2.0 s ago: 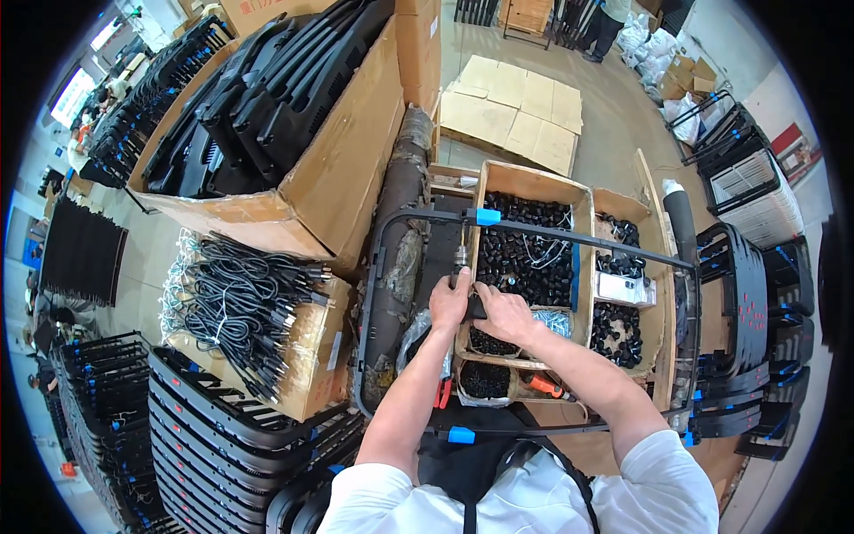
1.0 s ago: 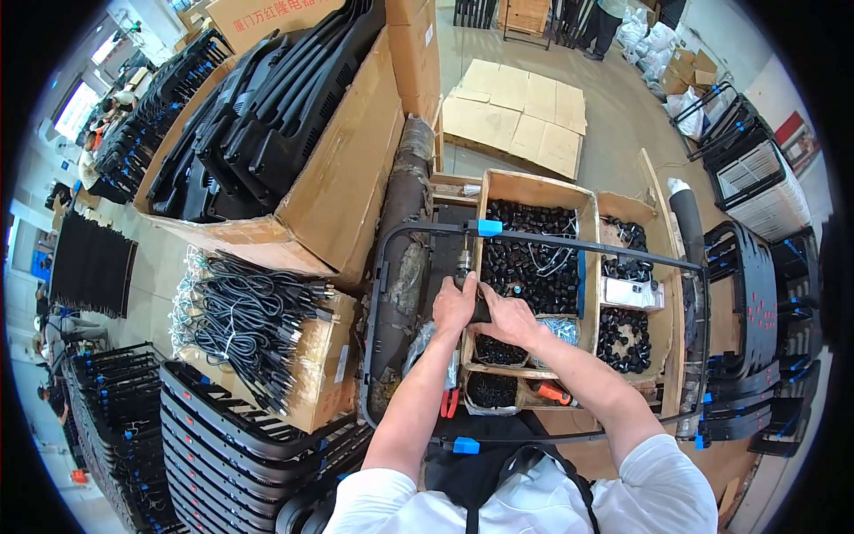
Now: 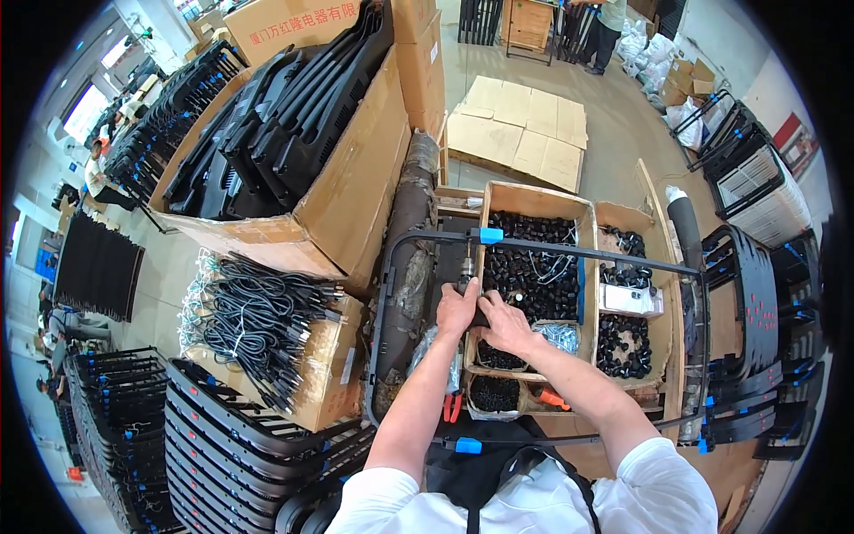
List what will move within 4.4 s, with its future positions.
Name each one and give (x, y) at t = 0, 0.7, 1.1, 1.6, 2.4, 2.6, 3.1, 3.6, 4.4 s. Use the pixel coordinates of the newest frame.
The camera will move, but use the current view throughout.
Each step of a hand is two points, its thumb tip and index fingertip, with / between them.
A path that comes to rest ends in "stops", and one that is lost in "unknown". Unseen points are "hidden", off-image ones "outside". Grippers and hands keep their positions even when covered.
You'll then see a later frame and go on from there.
black pneumatic drill: (472, 300) (485, 308) (490, 307) (491, 304) (491, 298) (492, 294) (490, 294) (492, 301) (481, 466)
left hand: (475, 280)/(452, 288) (491, 294)/(466, 298) (495, 294)/(470, 297) (496, 293)/(471, 295) (497, 283)/(471, 286) (498, 280)/(471, 282) (500, 282)/(470, 283) (500, 287)/(470, 286) (489, 461)/(477, 458)
right hand: (480, 332)/(483, 304) (491, 341)/(499, 312) (498, 338)/(506, 313) (498, 337)/(506, 308) (500, 326)/(506, 296) (500, 323)/(507, 296) (499, 329)/(500, 304) (498, 334)/(501, 306) (498, 496)/(500, 476)

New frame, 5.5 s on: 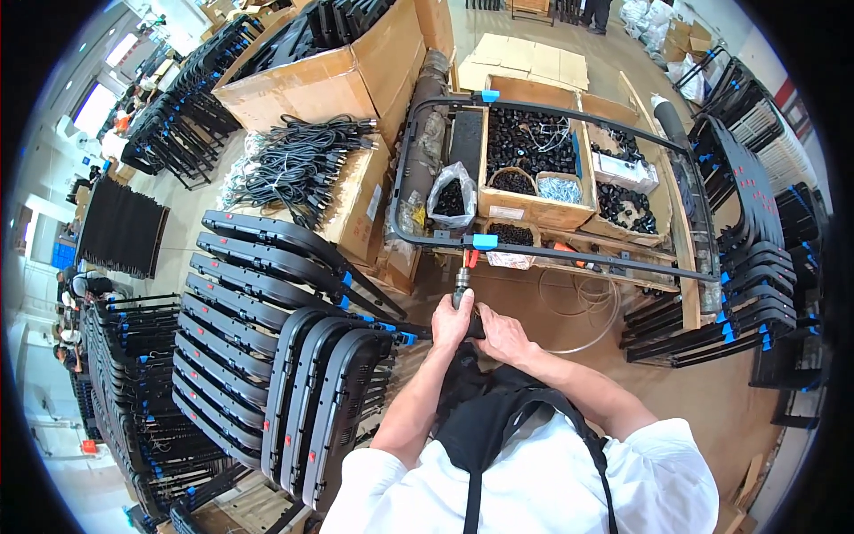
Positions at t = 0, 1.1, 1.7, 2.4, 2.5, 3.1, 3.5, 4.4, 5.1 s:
black pneumatic drill: (467, 311) (465, 305) (467, 316) (478, 310) (478, 310) (478, 304) (478, 309) (570, 329) (618, 284)
left hand: (469, 292)/(460, 304) (470, 288)/(461, 300) (474, 301)/(467, 312) (487, 294)/(473, 304) (488, 293)/(473, 304) (489, 288)/(474, 299) (488, 295)/(476, 305) (553, 320)/(548, 321) (618, 216)/(618, 206)
right hand: (477, 342)/(481, 306) (474, 337)/(477, 315) (482, 350)/(484, 324) (493, 342)/(498, 308) (494, 341)/(500, 306) (492, 337)/(494, 311) (495, 342)/(495, 320) (576, 340)/(591, 325) (635, 282)/(642, 278)

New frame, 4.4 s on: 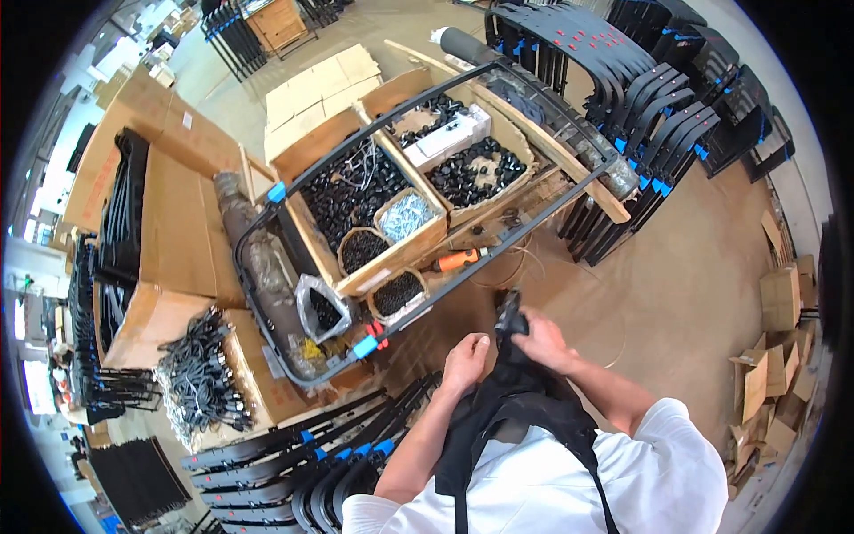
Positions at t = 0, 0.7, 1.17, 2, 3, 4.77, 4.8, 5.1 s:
black pneumatic drill: (510, 322) (534, 209) (548, 198) stops
black threaded knob: hidden (469, 174) (458, 173) (481, 60) (490, 67) stops
black threaded knob: hidden hidden hidden (514, 174) (580, 176) (614, 185) stops
left hand: (484, 339)/(483, 338) (477, 183)/(471, 172) (462, 168)/(462, 170) (485, 59)/(480, 58) (488, 68)/(490, 60) stops
right hand: (518, 337)/(523, 310) (539, 222)/(543, 211) (526, 197)/(528, 201) (517, 176)/(514, 170) (580, 177)/(579, 168) (609, 181)/(624, 184) (609, 183)/(625, 185) (621, 203)/(634, 201)

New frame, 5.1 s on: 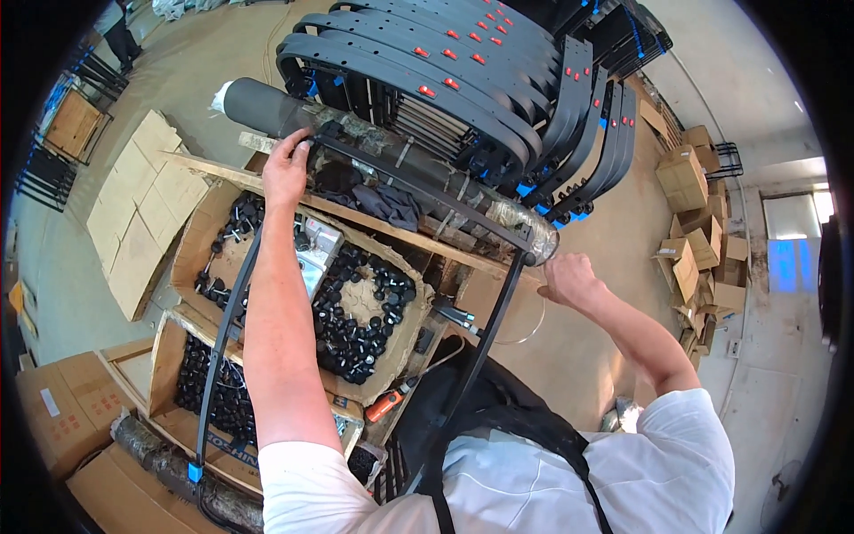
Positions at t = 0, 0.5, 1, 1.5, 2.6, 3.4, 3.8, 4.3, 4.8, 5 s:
black knob with long bolt: hidden hidden hidden hidden hidden hidden hidden (244, 205) (312, 346) (371, 391)
black knob with long bolt: hidden hidden hidden hidden hidden hidden hidden hidden (321, 346) (365, 397)
left hand: (305, 142)/(307, 132) (311, 146)/(311, 133) (311, 144)/(298, 122) (234, 145)/(204, 146) (316, 154)/(300, 128) (278, 146)/(265, 157) (240, 231)/(236, 212) (250, 212)/(241, 201) (324, 343)/(318, 341) (379, 390)/(373, 384)
right hand: (543, 290)/(556, 276) (541, 266)/(542, 259) (521, 268)/(537, 257) (516, 265)/(533, 259) (516, 268)/(533, 265) (517, 268)/(534, 265) (524, 265)/(538, 259) (529, 264)/(547, 262) (392, 333)/(349, 308) (391, 399)/(358, 396)

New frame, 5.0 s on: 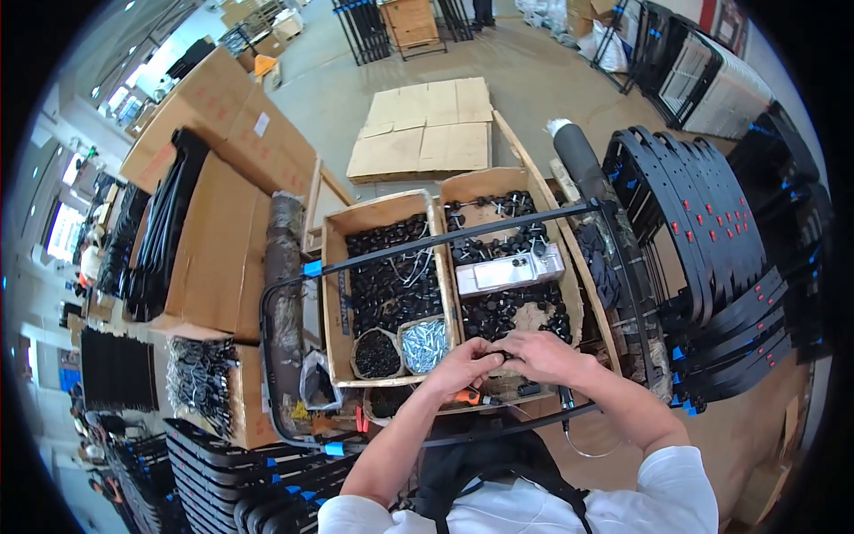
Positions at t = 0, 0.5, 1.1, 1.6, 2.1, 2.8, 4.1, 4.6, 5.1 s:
black knob with long bolt: (499, 355) (477, 276) (440, 229) (429, 222) (425, 221) (429, 225) (428, 224) (432, 226) (435, 225)
black knob with long bolt: (488, 358) (444, 378) (421, 420) (434, 432) (456, 433) (480, 432) (476, 435) stops
left hand: (503, 361)/(499, 358) (445, 377)/(452, 368) (424, 423)/(423, 411) (438, 437)/(433, 422) (460, 440)/(455, 424) (476, 452)/(487, 436) (482, 445)/(491, 430) (476, 444)/(475, 419) (481, 445)/(477, 421)
right hand: (506, 370)/(493, 347) (474, 287)/(469, 272) (445, 236)/(434, 229) (429, 230)/(441, 225) (432, 226)/(431, 222) (427, 231)/(438, 221) (421, 227)/(441, 216) (431, 229)/(444, 217) (436, 233)/(447, 218)

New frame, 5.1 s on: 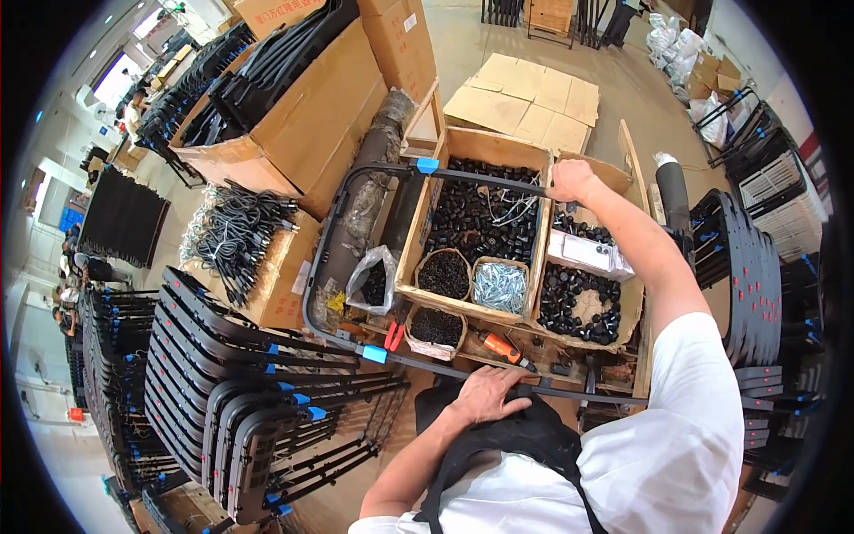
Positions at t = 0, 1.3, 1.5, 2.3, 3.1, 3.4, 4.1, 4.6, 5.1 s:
black elastic cords with hooks: hidden hidden hidden hidden hidden (241, 216) (212, 182) (199, 183) (398, 325)
left hand: (526, 398)/(529, 374) (527, 402)/(538, 381) (531, 404)/(537, 371) (536, 397)/(539, 381) (276, 240)/(275, 235) (239, 206)/(245, 207) (205, 175)/(210, 171) (206, 177)/(218, 183) (411, 337)/(397, 340)
right hand: (551, 190)/(563, 183) (571, 192)/(572, 188) (569, 192)/(570, 189) (549, 193)/(550, 178) (532, 299)/(535, 291) (530, 391)/(543, 376) (539, 402)/(562, 391) (548, 400)/(558, 382) (546, 395)/(547, 388)

